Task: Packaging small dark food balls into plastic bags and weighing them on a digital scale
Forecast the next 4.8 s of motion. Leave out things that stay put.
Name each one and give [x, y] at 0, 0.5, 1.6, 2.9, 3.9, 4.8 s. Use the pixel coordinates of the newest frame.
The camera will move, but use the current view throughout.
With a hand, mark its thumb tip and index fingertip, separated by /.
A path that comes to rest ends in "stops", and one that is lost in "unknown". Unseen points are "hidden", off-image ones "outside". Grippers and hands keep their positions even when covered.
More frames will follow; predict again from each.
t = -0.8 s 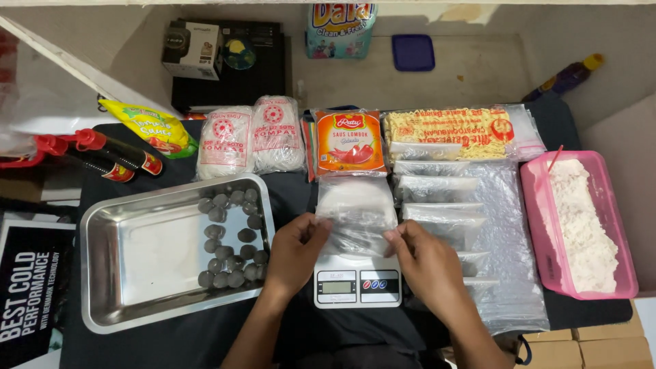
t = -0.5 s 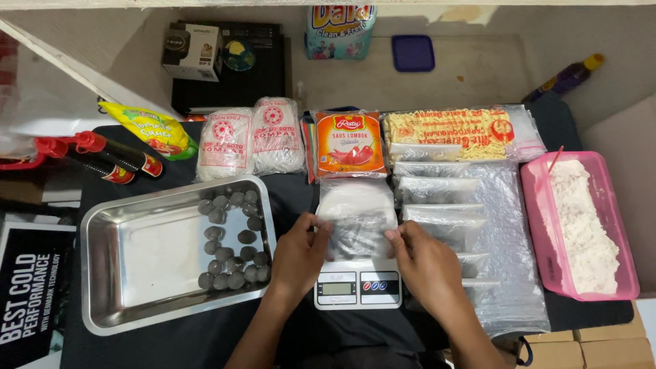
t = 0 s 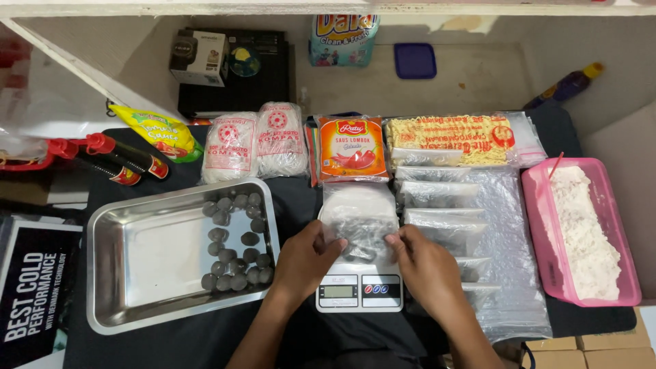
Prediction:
clear plastic bag of dark food balls: [360, 229] [359, 229] [374, 245] [359, 222] stops
left hand: [343, 242]/[322, 252] [336, 231]/[340, 235] [351, 247]/[361, 251] [339, 263]/[338, 261] [338, 241]/[330, 252] [337, 234]/[329, 255]
right hand: [390, 239]/[396, 248] [392, 234]/[393, 249] [438, 250]/[422, 247] [394, 260]/[395, 257] [393, 241]/[397, 252] [391, 239]/[402, 242]

